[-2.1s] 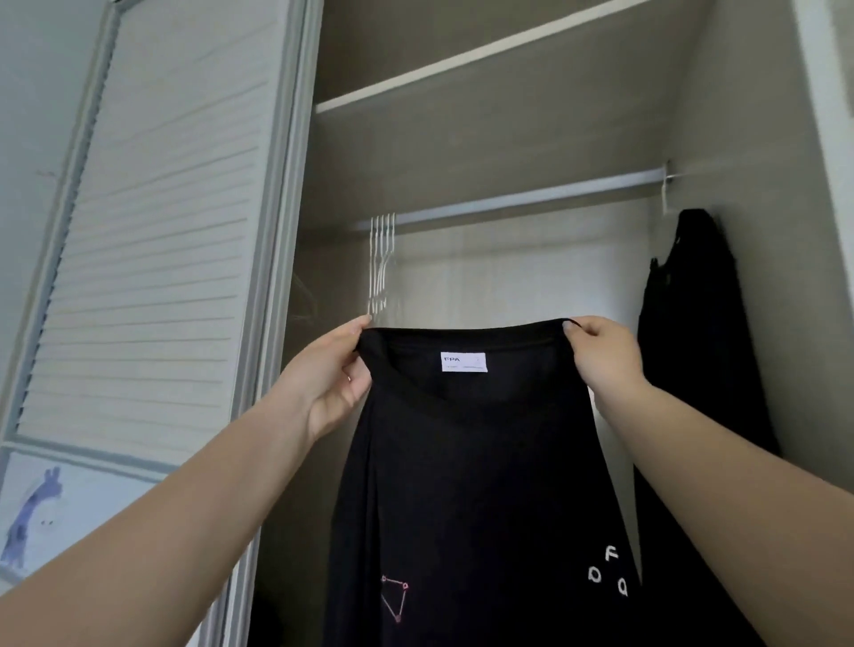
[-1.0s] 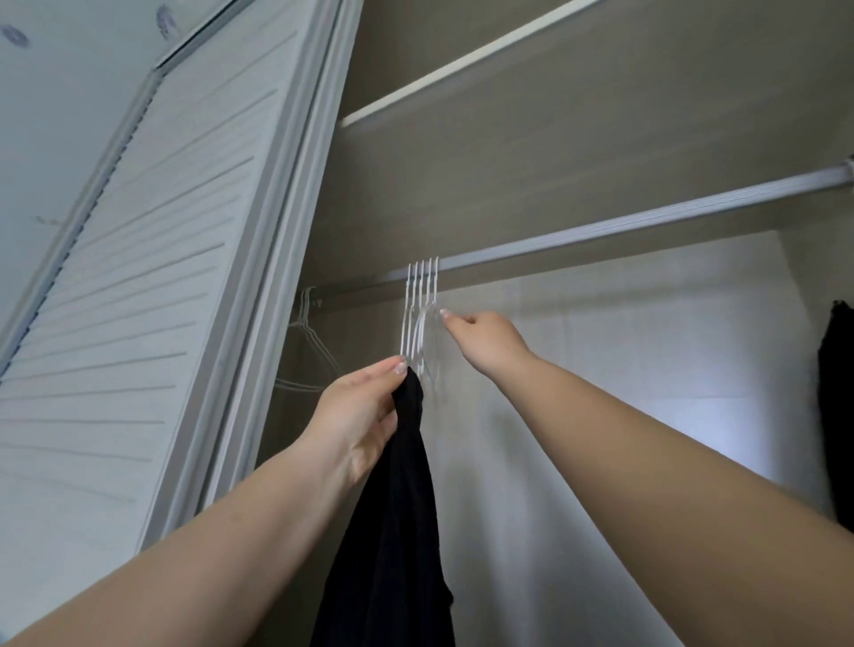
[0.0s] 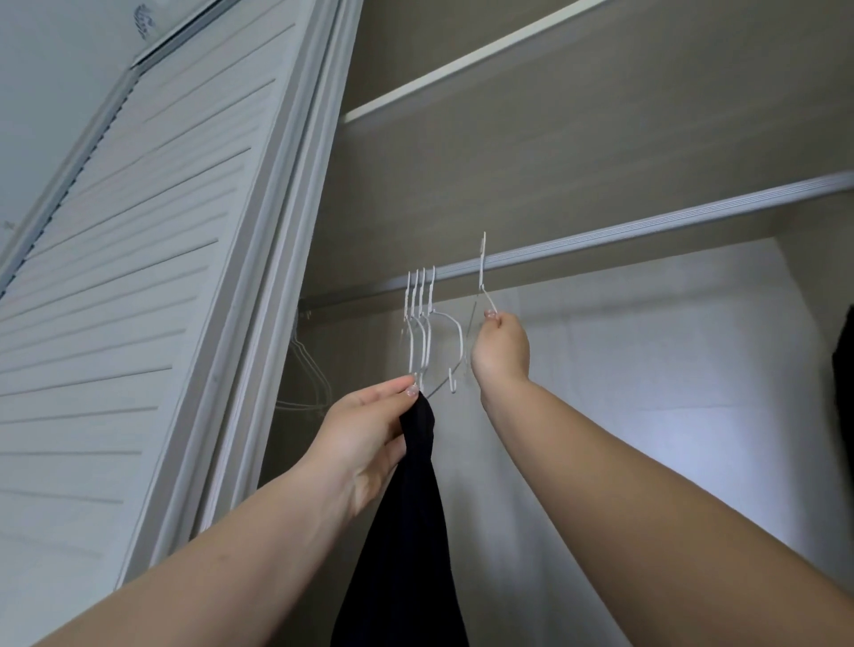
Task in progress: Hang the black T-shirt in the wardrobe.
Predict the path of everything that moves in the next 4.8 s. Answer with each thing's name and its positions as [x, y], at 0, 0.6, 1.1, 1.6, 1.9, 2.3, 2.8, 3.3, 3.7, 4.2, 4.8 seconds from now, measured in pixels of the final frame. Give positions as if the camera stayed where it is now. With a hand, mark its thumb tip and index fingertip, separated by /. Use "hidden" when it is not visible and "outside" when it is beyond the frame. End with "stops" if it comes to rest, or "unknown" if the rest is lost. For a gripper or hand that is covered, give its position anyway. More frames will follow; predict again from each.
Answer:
black T-shirt with white letters: [404, 547] outside outside outside outside outside outside outside outside outside outside
white wire hanger: [476, 334] [649, 326] [700, 388] [695, 560] [671, 619] outside outside outside outside outside outside
left hand: [418, 392]/[424, 380] [516, 475]/[530, 464] [512, 481]/[529, 487] [453, 570]/[449, 571] [410, 607]/[422, 600] [454, 646]/[476, 645] [558, 549]/[526, 586] [558, 544]/[533, 579] [493, 548]/[472, 586] [548, 615]/outside [538, 645]/[500, 641]
right hand: [500, 316]/[486, 317] [709, 300]/[679, 291] [831, 326]/[823, 352] outside outside outside/[825, 602] outside outside outside outside outside

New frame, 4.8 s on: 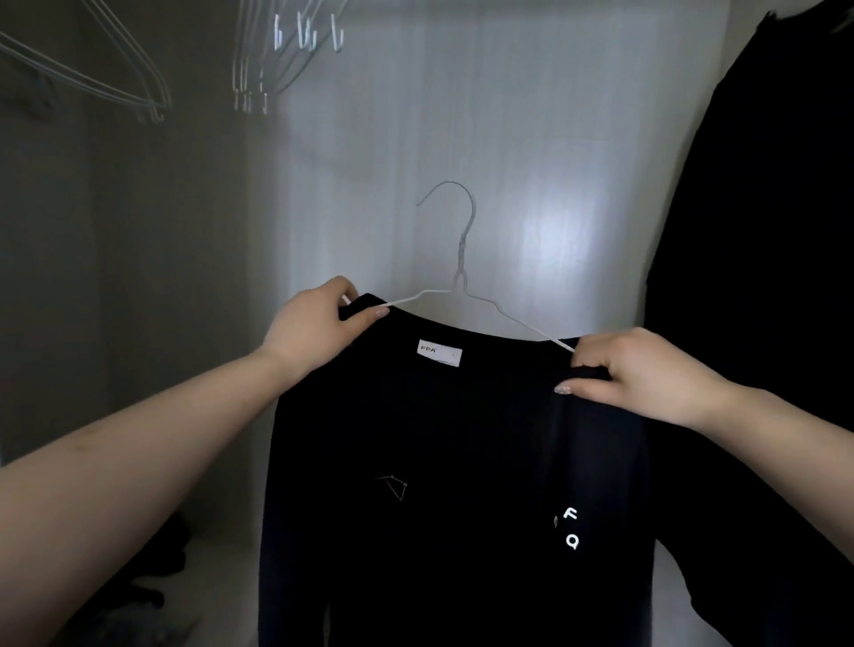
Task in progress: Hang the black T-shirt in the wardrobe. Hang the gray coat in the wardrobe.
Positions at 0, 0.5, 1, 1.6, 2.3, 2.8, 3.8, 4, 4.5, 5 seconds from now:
black T-shirt with white letters: [454, 487] [456, 476] [572, 365] [771, 206] [810, 203] [822, 256] hidden hidden hidden hidden
white wire hanger: [458, 327] [453, 309] [566, 161] outside outside outside hidden hidden hidden hidden
left hand: [385, 304]/[355, 307] [381, 283]/[338, 313] [524, 178]/[479, 175] outside outside [697, 68]/[709, 72] unknown
right hand: [554, 390]/[575, 394] [559, 364]/[539, 296] [685, 176]/[664, 180] outside outside [709, 4]/outside unknown

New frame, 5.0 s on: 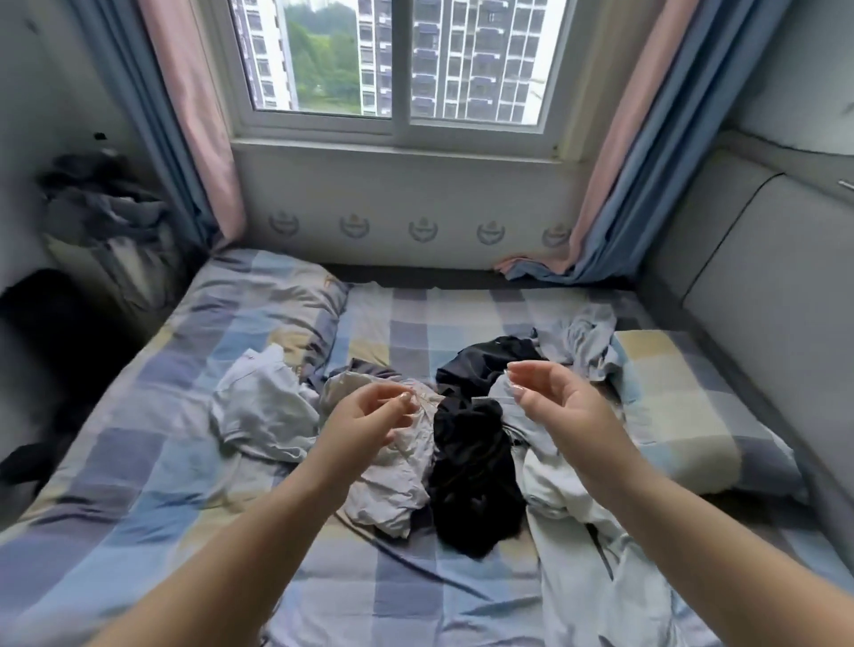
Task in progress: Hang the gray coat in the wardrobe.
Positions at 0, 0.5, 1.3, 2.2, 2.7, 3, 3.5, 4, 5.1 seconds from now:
light gray zip-up coat: [387, 460] [387, 460] [387, 460] [405, 400] [439, 332] [462, 349] outside hidden hidden
left hand: [410, 400]/[417, 399] [354, 383]/[362, 382] [387, 429]/[388, 416] [411, 390]/[414, 397] [471, 276]/[473, 260] [531, 283]/[537, 286] outside unknown
right hand: [509, 393]/[505, 370] [439, 357]/[437, 346] [408, 438]/[414, 427] [410, 382]/[405, 386] [476, 286]/[473, 298] [559, 271]/[540, 285] unknown

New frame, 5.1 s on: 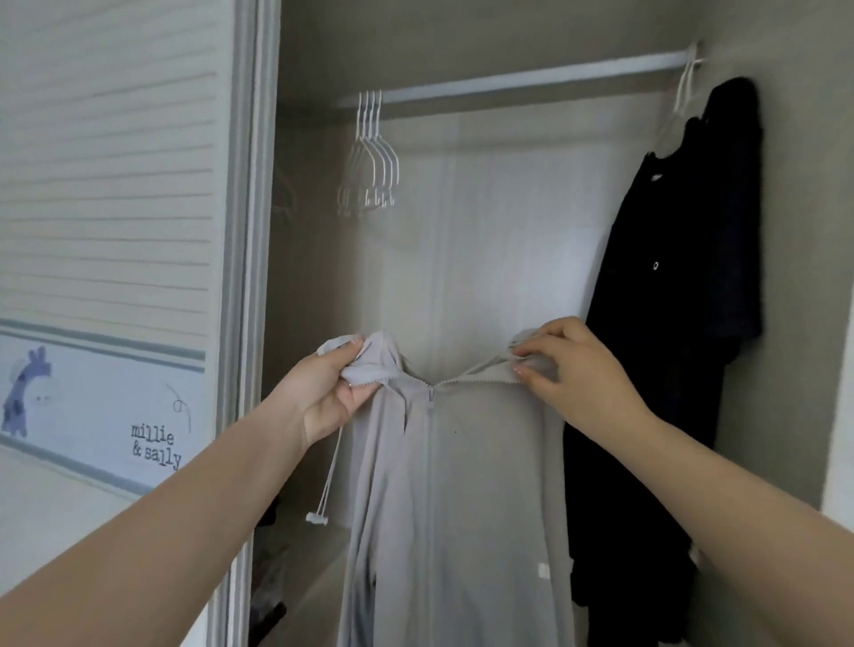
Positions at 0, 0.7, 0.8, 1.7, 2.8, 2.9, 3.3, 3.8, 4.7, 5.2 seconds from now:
light gray zip-up coat: [454, 507] [420, 331] [413, 320] [364, 273] [422, 319] [430, 322] [458, 323] [433, 380] [395, 403] [413, 415]
white wire hanger: [380, 173] [380, 173] [380, 173] [383, 174] [489, 168] [504, 167] [515, 165] [487, 263] [449, 329] [439, 341]
left hand: [366, 342]/[373, 341] [375, 216]/[378, 211] [377, 210]/[380, 205] [358, 192]/[356, 190] [423, 251]/[423, 247] [432, 253]/[433, 249] [452, 245]/[450, 242] [422, 286]/[422, 285] [408, 306]/[415, 304] [430, 292]/[423, 303]
right hand: [515, 368]/[513, 351] [471, 237]/[479, 241] [457, 229]/[465, 234] [403, 150]/[397, 170] [545, 166]/[525, 171] [557, 164]/[537, 168] [587, 150]/[565, 159] [574, 249]/[555, 257] [531, 322]/[513, 329] [513, 341]/[480, 350]

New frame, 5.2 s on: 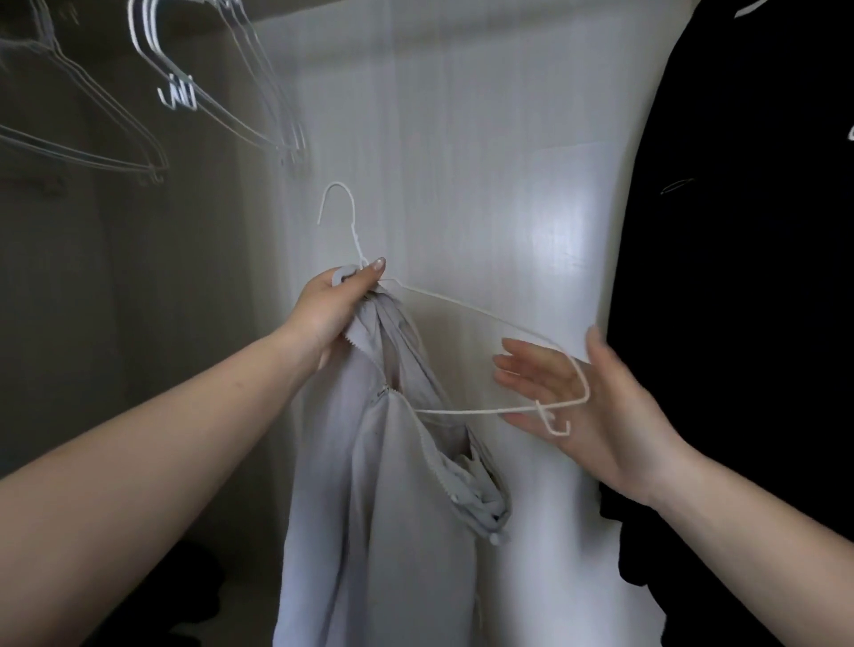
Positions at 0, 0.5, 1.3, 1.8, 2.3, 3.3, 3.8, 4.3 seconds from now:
light gray zip-up coat: [387, 487] [391, 504] [408, 541] [460, 519] [482, 524] [454, 496] [462, 493] [486, 416]
white wire hanger: [414, 347] [418, 354] [391, 398] [454, 358] [460, 378] [456, 344] [470, 339] [482, 257]
left hand: [384, 263]/[375, 285] [399, 268]/[386, 291] [380, 350]/[353, 378] [414, 330]/[397, 344] [400, 319]/[404, 329] [373, 328]/[365, 341] [387, 305]/[370, 340] [396, 243]/[388, 272]
right hand: [572, 336]/[498, 360] [384, 511]/[371, 480] [495, 423]/[507, 427] [525, 363]/[488, 326] [540, 368]/[497, 343] [521, 357]/[502, 350] [547, 342]/[528, 356] [586, 257]/[558, 226]

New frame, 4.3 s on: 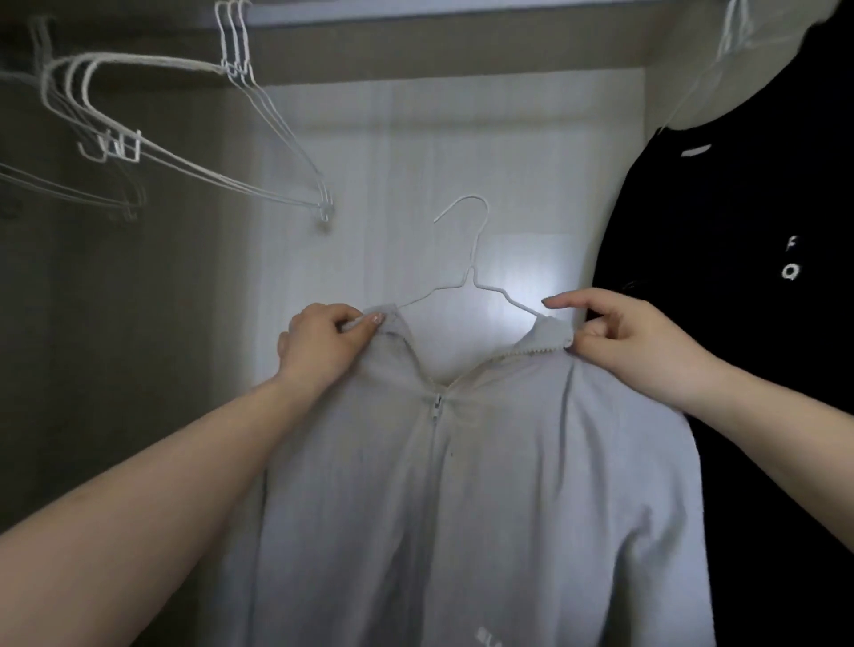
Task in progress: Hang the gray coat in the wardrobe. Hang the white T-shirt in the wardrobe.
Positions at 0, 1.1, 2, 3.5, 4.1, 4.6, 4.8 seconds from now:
light gray zip-up coat: [460, 494] [695, 190] [743, 241] hidden hidden hidden hidden
white wire hanger: [467, 331] [684, 13] [752, 37] hidden hidden hidden hidden
left hand: [383, 308]/[371, 334] [756, 50]/[744, 61] [592, 127]/[601, 133] unknown
right hand: [566, 341]/[542, 311] outside outside unknown

